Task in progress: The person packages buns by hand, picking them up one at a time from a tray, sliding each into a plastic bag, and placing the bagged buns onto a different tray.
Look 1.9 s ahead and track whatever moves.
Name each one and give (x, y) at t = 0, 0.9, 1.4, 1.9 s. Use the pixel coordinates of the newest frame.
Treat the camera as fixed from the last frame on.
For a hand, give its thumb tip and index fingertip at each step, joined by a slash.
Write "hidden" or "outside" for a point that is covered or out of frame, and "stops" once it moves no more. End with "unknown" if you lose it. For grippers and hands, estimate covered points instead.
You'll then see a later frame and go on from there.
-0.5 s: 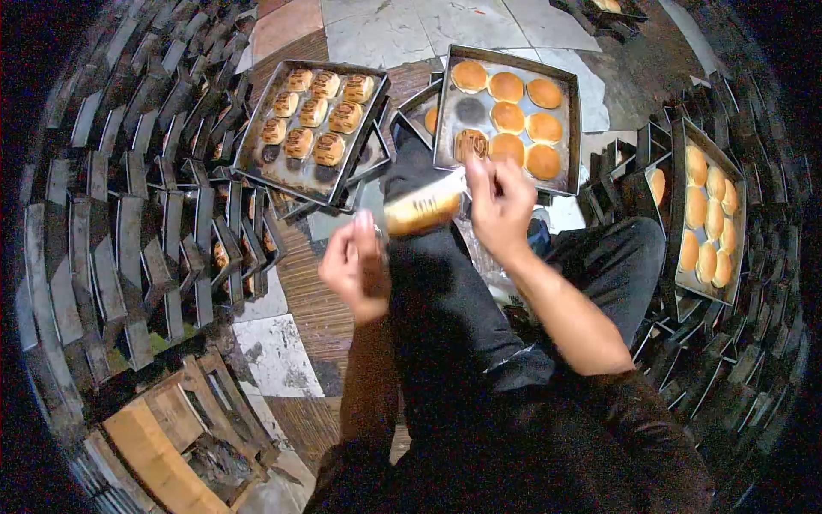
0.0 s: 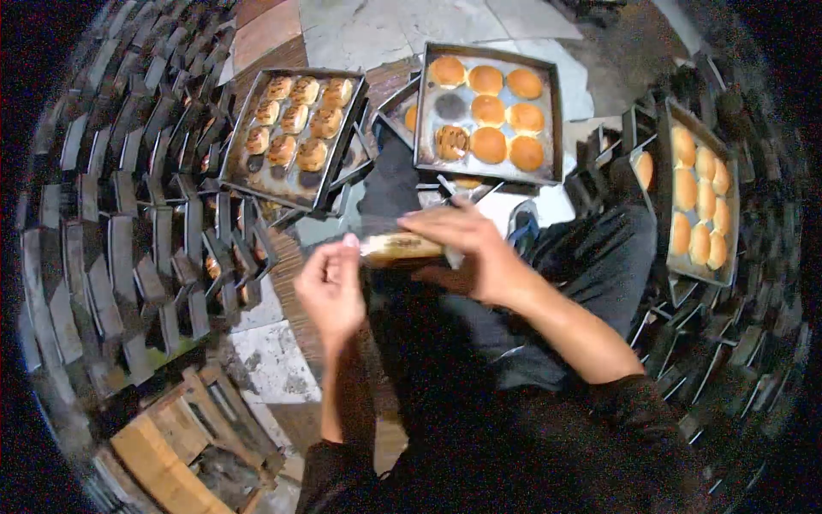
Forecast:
bun in printed plastic bag: (401, 249) (463, 105) stops
empty clear plastic bag: hidden (501, 249) (427, 185) hidden
left hand: (352, 244)/(353, 250) (505, 275)/(493, 268) (388, 203)/(385, 210) unknown
right hand: (434, 261)/(419, 222) (531, 276)/(533, 271) (536, 200)/(533, 191) unknown

